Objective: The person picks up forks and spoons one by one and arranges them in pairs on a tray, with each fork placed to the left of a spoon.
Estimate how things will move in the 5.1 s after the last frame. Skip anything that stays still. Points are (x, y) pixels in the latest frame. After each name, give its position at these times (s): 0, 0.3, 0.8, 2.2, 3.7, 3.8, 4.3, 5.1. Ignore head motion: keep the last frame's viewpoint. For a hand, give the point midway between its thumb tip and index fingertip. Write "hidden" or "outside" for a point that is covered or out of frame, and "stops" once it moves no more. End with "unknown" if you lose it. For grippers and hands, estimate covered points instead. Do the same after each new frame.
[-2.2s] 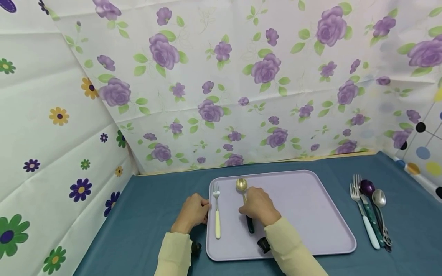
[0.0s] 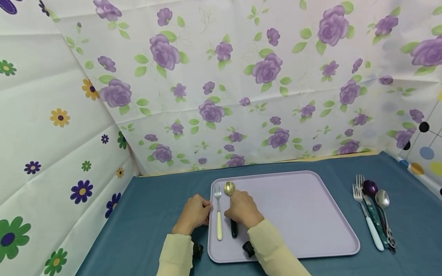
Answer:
right hand: (227, 210) (226, 210) (225, 211) (234, 210) (270, 207) (272, 207) (280, 206) (295, 202)

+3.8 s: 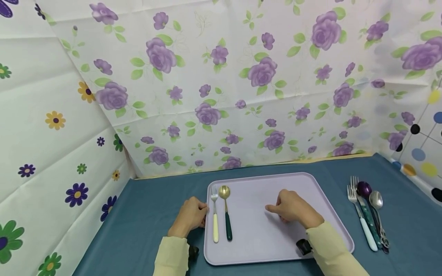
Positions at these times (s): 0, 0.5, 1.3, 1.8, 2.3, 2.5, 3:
right hand: (268, 208) (276, 208) (290, 203) (300, 201) (304, 201) (306, 200) (311, 200)

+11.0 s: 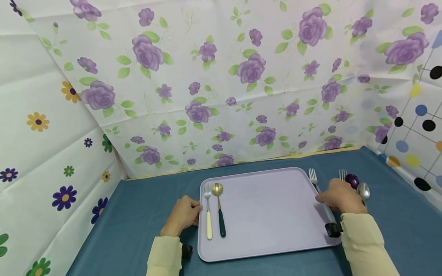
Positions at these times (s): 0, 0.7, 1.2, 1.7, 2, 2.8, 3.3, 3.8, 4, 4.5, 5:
fork with light blue handle: (323, 199) (319, 195) (312, 193) (305, 193) (301, 192) (292, 194) (285, 196) (280, 195) (277, 196) (273, 197) (267, 197)
right hand: (318, 199) (315, 197) (309, 196) (301, 197) (298, 197) (289, 197) (283, 198) (277, 198) (275, 199) (271, 198) (265, 199)

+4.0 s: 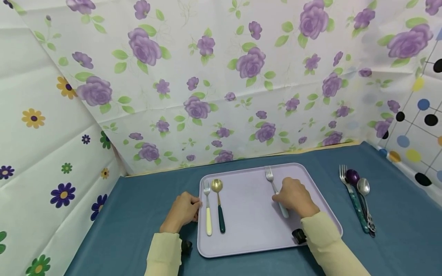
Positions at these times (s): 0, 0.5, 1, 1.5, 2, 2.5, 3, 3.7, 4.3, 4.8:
fork with light blue handle: (277, 192) (273, 193) (267, 194) (263, 195) (261, 194) (257, 196) (254, 197) (251, 199) stops
right hand: (275, 195) (270, 195) (265, 196) (262, 197) (259, 197) (256, 198) (253, 199) (249, 203) stops

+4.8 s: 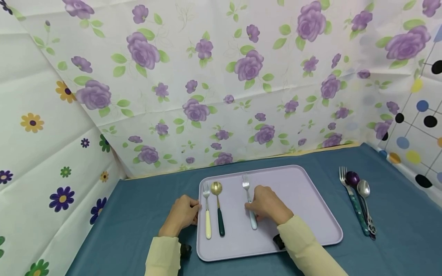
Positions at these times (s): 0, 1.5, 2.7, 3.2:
right hand: (247, 206) (268, 200) (298, 194) (308, 193)

